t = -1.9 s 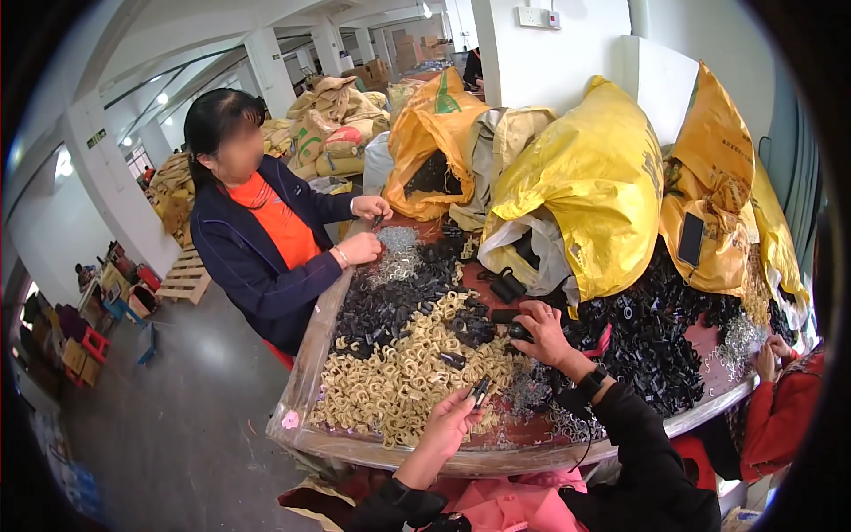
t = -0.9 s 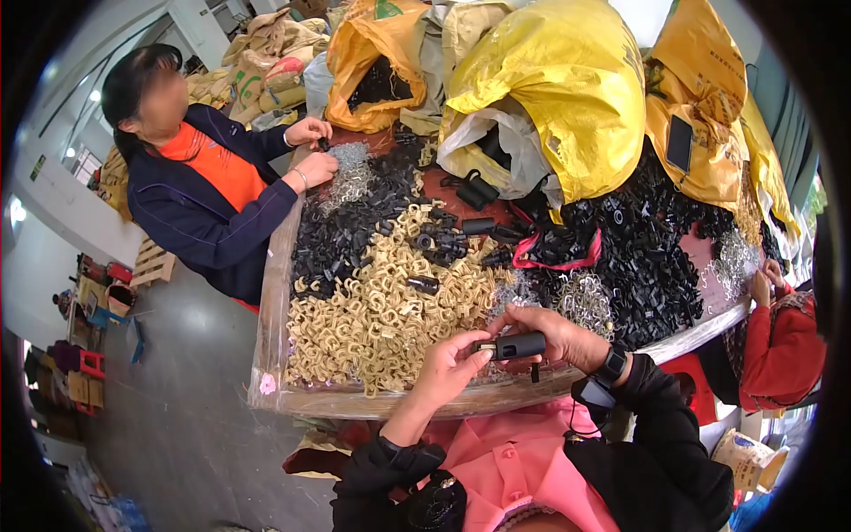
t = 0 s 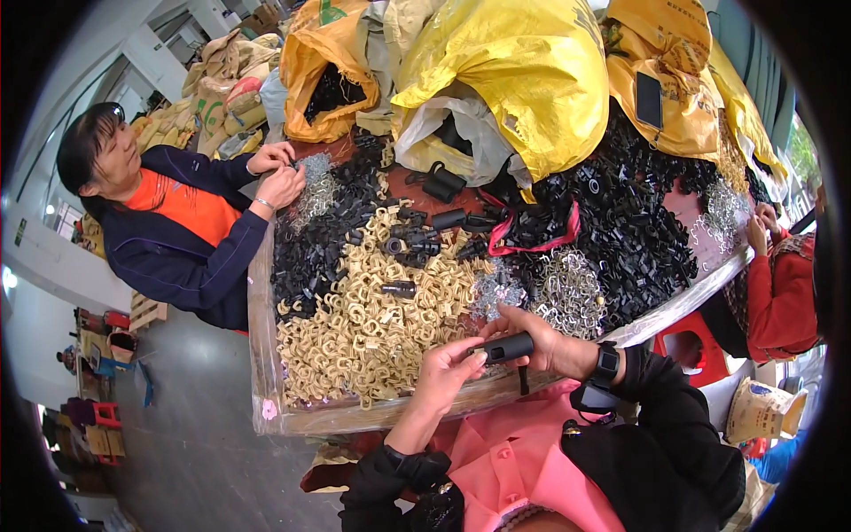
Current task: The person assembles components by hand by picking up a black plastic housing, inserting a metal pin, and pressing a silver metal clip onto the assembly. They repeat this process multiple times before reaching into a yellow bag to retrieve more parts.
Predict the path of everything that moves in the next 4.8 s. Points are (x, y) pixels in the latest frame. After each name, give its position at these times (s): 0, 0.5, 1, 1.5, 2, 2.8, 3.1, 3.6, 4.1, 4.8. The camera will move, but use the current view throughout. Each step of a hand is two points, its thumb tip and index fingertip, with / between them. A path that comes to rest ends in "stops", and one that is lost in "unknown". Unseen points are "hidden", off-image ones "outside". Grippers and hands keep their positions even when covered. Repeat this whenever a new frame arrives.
black cylindrical plastic sleeve: (508, 348) (511, 357) (511, 360) (504, 383) (528, 371) (559, 380) (553, 380) (642, 376) hidden hidden
left hand: (483, 354)/(483, 338) (479, 350)/(478, 329) (464, 336)/(474, 326) (457, 313)/(496, 306) (487, 298)/(517, 294) (536, 310)/(549, 307) (546, 329)/(556, 301) (481, 284)/(473, 263) (466, 243)/(462, 227) (439, 348)/(454, 342)
right hand: (504, 302)/(484, 333) (529, 376)/(474, 336) (520, 388)/(476, 346) (512, 389)/(485, 380) (537, 370)/(512, 365) (560, 371)/(531, 368) (554, 371)/(527, 367) (637, 394)/(626, 375) (556, 363)/(552, 351) (495, 344)/(502, 338)

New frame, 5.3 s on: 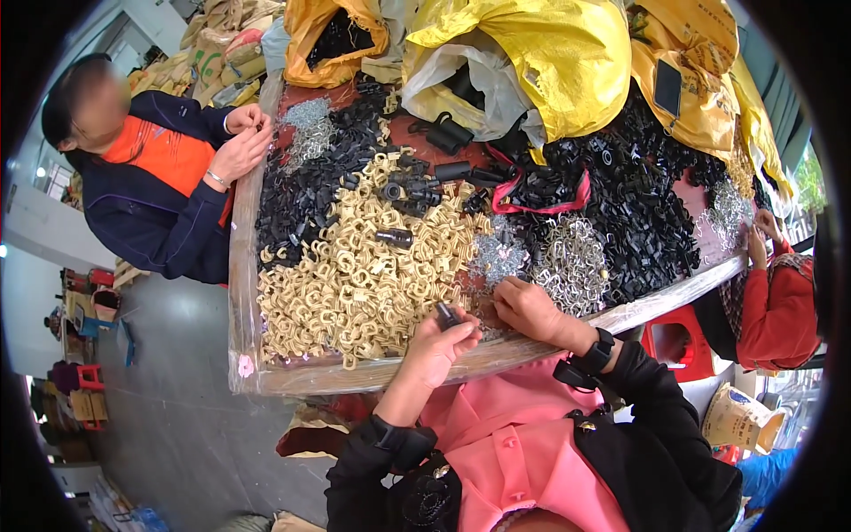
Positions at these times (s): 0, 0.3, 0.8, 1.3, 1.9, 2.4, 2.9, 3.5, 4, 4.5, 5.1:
black plastic stemmed housing: (447, 317) (475, 313) (471, 304) (499, 306) (501, 320) (476, 319) (482, 313) (504, 304) (514, 300) (504, 301) (510, 308)
left hand: (463, 319)/(468, 310) (492, 311)/(489, 309) (490, 305)/(488, 303) (487, 315)/(497, 297) (497, 331)/(507, 317) (466, 329)/(477, 317) (470, 324)/(480, 314) (490, 314)/(500, 302) (499, 309)/(512, 294) (488, 313)/(503, 300) (495, 320)/(505, 305)
right hand: (498, 305)/(503, 300) (499, 309)/(500, 317) (505, 308)/(509, 310) (516, 323)/(519, 315) (512, 336)/(512, 329) (551, 282)/(552, 270) (582, 259)/(585, 257) (583, 257)/(586, 257) (534, 297)/(531, 304) (527, 314)/(528, 314) (525, 316)/(527, 317)

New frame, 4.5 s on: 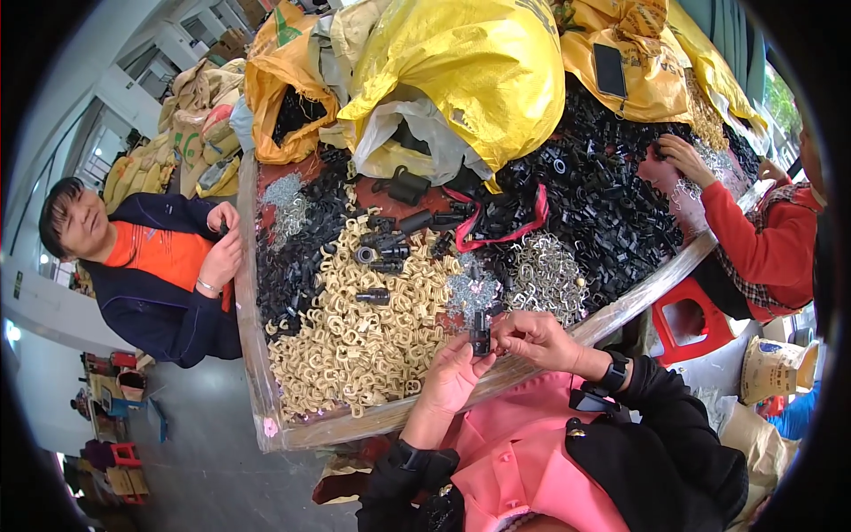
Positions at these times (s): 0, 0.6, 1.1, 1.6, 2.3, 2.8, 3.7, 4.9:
black plastic stemmed housing: (480, 334) (487, 339) (489, 343) (434, 371) (430, 365) (450, 348) (463, 351) (475, 364)
beige C-shaped clip: hidden hidden hidden hidden hidden (466, 347) (474, 338) (484, 364)
left hand: (466, 348)/(480, 332) (476, 353)/(484, 336) (478, 357)/(485, 343) (429, 378)/(436, 369) (423, 377)/(429, 368) (441, 362)/(450, 347) (455, 363)/(464, 349) (467, 363)/(480, 355)
right hand: (503, 341)/(506, 341) (501, 344)/(505, 343) (501, 357)/(503, 351) (468, 355)/(464, 348) (456, 335)/(456, 330) (472, 340)/(467, 340) (484, 333)/(478, 332) (487, 361)/(479, 353)

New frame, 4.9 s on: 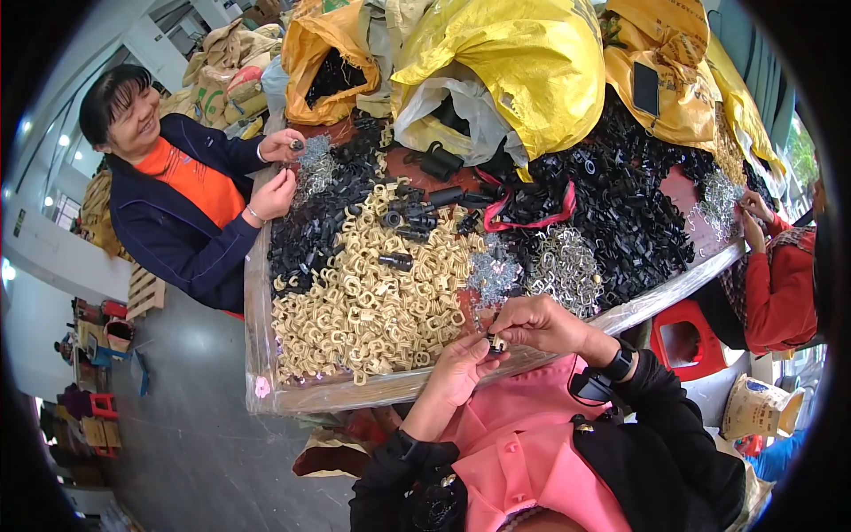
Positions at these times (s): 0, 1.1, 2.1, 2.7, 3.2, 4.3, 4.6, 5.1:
black plastic stemmed housing: (489, 342) (470, 328) (485, 331) (446, 331) (443, 316) (472, 338) hidden hidden
black cylindrical plastic sleeve: (445, 196) (445, 196) (445, 196) (448, 200) (485, 262) (502, 334) (497, 354) (499, 342)
beige C-shaped clip: (499, 343) (470, 333) hidden (457, 320) (450, 322) hidden hidden hidden
left hand: (481, 340)/(493, 335) (463, 334)/(472, 327) (478, 329)/(490, 325) (435, 338)/(444, 325) (431, 324)/(439, 310) (480, 337)/(484, 322) (473, 346)/(474, 320) (481, 341)/(486, 320)
right hand: (504, 339)/(496, 330) (501, 278)/(501, 267) (495, 337)/(489, 316) (451, 208)/(454, 193) (489, 279)/(482, 249) (499, 354)/(490, 323) (501, 381)/(469, 341) (490, 362)/(474, 331)

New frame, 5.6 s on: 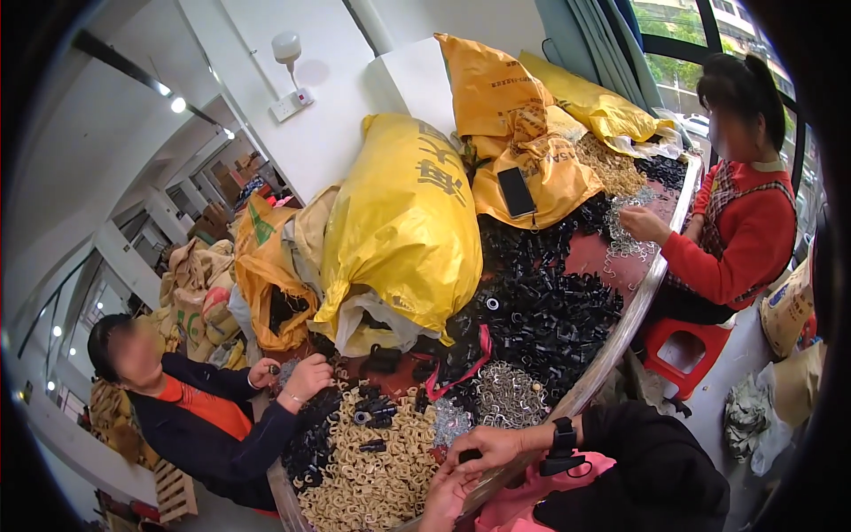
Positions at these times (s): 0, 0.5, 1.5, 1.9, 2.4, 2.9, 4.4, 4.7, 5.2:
black cylindrical plastic sleeve: (469, 456) (507, 384) hidden hidden hidden hidden hidden hidden hidden
black plastic stemmed housing: hidden hidden hidden hidden hidden (546, 313) (440, 485) (446, 479) (471, 455)
left hand: (459, 469)/(461, 456) (446, 492)/(452, 476) outside/(417, 527) (454, 511)/(455, 486) (480, 481)/(481, 460) (494, 473)/(496, 454) (435, 494)/(440, 484) (441, 490)/(446, 478) (463, 467)/(473, 455)
right hand: (463, 471)/(452, 464) (496, 382)/(491, 384) (619, 439)/(623, 429) (624, 440)/(624, 432) (555, 326)/(554, 307) (545, 321)/(546, 309) (481, 443)/(482, 440) (481, 443)/(484, 440) (478, 453)/(481, 459)

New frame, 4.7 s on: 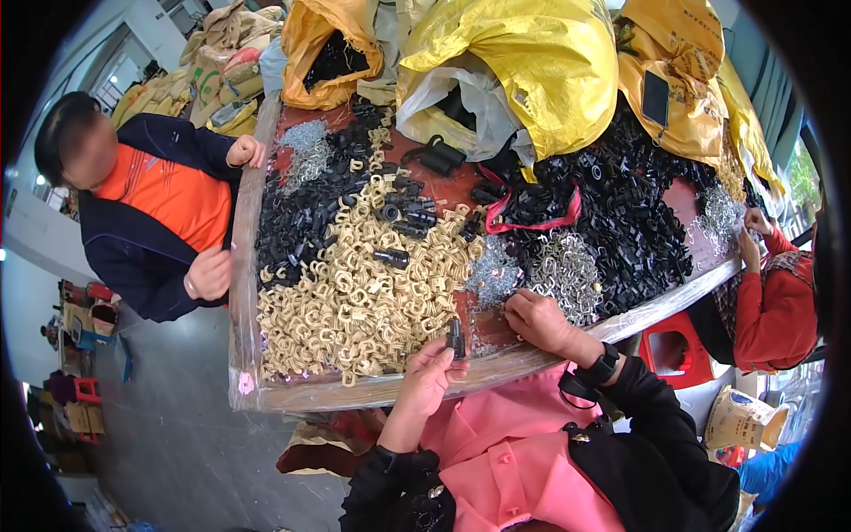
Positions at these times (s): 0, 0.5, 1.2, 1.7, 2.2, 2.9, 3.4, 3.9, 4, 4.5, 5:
black plastic stemmed housing: (456, 339) (502, 325) (497, 334) (496, 333) (501, 346) (498, 360) (496, 343) (493, 343) (497, 341) stops
silver metal clip: hidden hidden hidden hidden hidden hidden hidden (562, 276) (557, 283) (515, 341) (512, 345)
left hand: (446, 351)/(456, 338) (489, 336)/(501, 325) (482, 342)/(499, 329) (484, 343)/(497, 331) (490, 350)/(499, 338) (495, 357)/(501, 348) (488, 354)/(495, 343) (482, 353)/(490, 342) (486, 352)/(495, 339) (490, 347)/(501, 329) (489, 349)/(500, 334)
right hand: (510, 314)/(515, 312) (509, 327)/(509, 335) (509, 337)/(504, 340) (515, 335)/(515, 337) (511, 358)/(513, 350) (507, 363)/(508, 355) (552, 301)/(556, 296) (564, 276)/(568, 283) (558, 284)/(559, 294) (527, 332)/(524, 338) (519, 341)/(518, 352)

